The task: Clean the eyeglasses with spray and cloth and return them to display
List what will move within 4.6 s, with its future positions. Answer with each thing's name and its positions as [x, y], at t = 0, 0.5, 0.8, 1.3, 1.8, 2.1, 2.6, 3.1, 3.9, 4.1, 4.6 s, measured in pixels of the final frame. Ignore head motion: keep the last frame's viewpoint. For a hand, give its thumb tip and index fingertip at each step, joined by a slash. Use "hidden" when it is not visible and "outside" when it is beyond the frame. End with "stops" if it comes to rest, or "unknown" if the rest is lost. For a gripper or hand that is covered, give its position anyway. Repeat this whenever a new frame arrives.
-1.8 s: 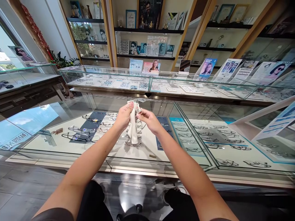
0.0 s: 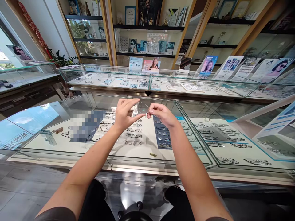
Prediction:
cream cleaning cloth: [132, 109] [120, 104] [118, 104] [118, 106] stops
silver thin-rimmed eyeglasses: [142, 109] [140, 102] [135, 98] [139, 100] [139, 101] [140, 102] [140, 101] stops
left hand: [147, 116]/[140, 102] [136, 104]/[126, 94] [130, 99]/[121, 93] [134, 104]/[122, 95] [137, 108]/[122, 97] [137, 108]/[124, 95] [137, 108]/[123, 93] [136, 107]/[121, 94] [135, 104]/[121, 92] [135, 103]/[121, 93] [136, 106]/[121, 94]
right hand: [148, 110]/[151, 114] [172, 96]/[166, 103] [158, 108]/[160, 102] [150, 108]/[157, 98] [150, 107]/[155, 100] [150, 107]/[156, 100] [150, 107]/[156, 100] [149, 107]/[156, 99] [147, 107]/[155, 99] [147, 107]/[155, 98] [147, 106]/[153, 97]

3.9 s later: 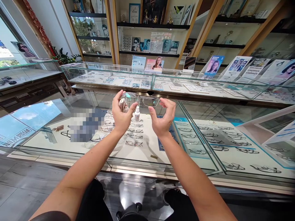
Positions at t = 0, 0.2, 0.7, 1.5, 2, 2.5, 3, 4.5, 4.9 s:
right hand: [150, 108]/[159, 99] [150, 107]/[158, 99] [149, 106]/[157, 97] [150, 107]/[157, 96] [150, 108]/[157, 101] [151, 107]/[158, 100] [150, 108]/[160, 98] [160, 100]/[157, 101] [158, 100]/[155, 102]

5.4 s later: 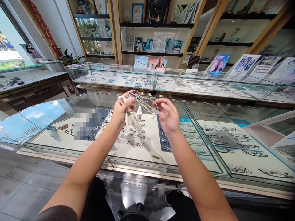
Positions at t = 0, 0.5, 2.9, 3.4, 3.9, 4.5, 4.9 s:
cream cleaning cloth: [129, 112] [132, 131] hidden hidden [155, 133] [137, 118] [136, 120]
silver thin-rimmed eyeglasses: [142, 102] [141, 115] [100, 119] hidden hidden hidden hidden
black-framed eyeglasses: [93, 116] [93, 116] [93, 116] [92, 115] [102, 92] [158, 102] [152, 108]
left hand: [135, 99]/[132, 93] [142, 108]/[143, 112] unknown
right hand: [160, 105]/[155, 103] [145, 114]/[142, 110] [98, 113]/[97, 117] [99, 117]/[97, 117] [101, 97]/[109, 95] [157, 104]/[159, 105] [153, 108]/[153, 110]

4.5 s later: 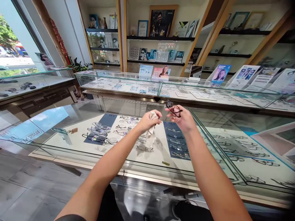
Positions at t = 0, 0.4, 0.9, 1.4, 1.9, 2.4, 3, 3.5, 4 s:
cream cleaning cloth: [151, 123] [151, 125] [151, 127] [152, 127] [150, 126] [148, 127] [149, 122] [145, 129] [145, 133]
black-framed eyeglasses: [173, 109] [166, 114] [166, 115] [165, 116] [165, 116] [161, 117] [161, 117] [173, 123] [174, 114]
left hand: [162, 122]/[161, 117] [161, 118]/[155, 112] [154, 123]/[156, 114] [159, 121]/[156, 114] [162, 117]/[156, 115] [163, 117]/[157, 118] [161, 118]/[157, 119] [153, 114]/[148, 115] [151, 110]/[150, 113]
right hand: [172, 111]/[173, 111] [168, 114]/[167, 116] [167, 113]/[166, 115] [166, 114]/[165, 117] [165, 115]/[164, 117] [161, 117]/[164, 118] [161, 116]/[162, 116] [173, 122]/[174, 124] [177, 113]/[175, 114]

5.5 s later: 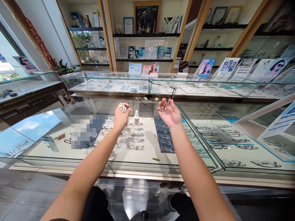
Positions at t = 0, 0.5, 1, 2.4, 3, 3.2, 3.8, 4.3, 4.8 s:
cream cleaning cloth: [124, 112] [131, 127] [134, 127] [134, 130] [137, 125] [138, 125] [140, 125] [138, 124] [136, 121]
black-framed eyeglasses: [168, 103] [165, 103] [157, 103] [145, 109] [155, 106] [155, 106] [154, 107] [155, 106] [152, 105]
small white spray bottle: [136, 118] [136, 117] [133, 112] [141, 115] [141, 116] [143, 117] [146, 121] stops
left hand: [131, 109]/[128, 107] [139, 122]/[138, 117] [137, 115]/[136, 111] [145, 114]/[139, 119] [144, 117]/[144, 115] [144, 119]/[145, 116] [146, 125]/[146, 121] [139, 120]/[136, 121] [136, 109]/[134, 112]
right hand: [170, 100]/[169, 101] [170, 100]/[170, 101] [157, 104]/[159, 106] [145, 110]/[146, 112] [155, 104]/[156, 107] [155, 104]/[156, 107] [154, 105]/[155, 108] [156, 104]/[157, 107] [153, 107]/[154, 109]

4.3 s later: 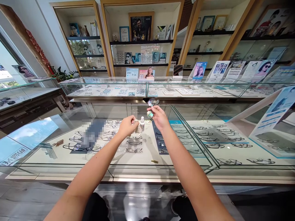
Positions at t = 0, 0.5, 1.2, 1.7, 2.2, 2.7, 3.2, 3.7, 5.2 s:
cream cleaning cloth: [136, 126] [133, 124] [127, 126] [133, 126] [131, 127] [130, 125] [131, 123] [132, 129] [134, 130]
black-framed eyeglasses: [151, 109] [147, 108] [140, 116] [140, 116] [139, 120] stops
left hand: [136, 123]/[133, 124] [132, 113]/[131, 116] [133, 110]/[130, 111] [133, 110]/[130, 112] [136, 114]/[133, 113] [138, 117]/[137, 115] [139, 120]/[138, 115] [134, 111]/[136, 115] [136, 113]/[136, 116]
right hand: [151, 107]/[153, 110] [147, 110]/[149, 112] [141, 116]/[143, 119] [140, 116]/[142, 119] [137, 119]/[140, 122] stops

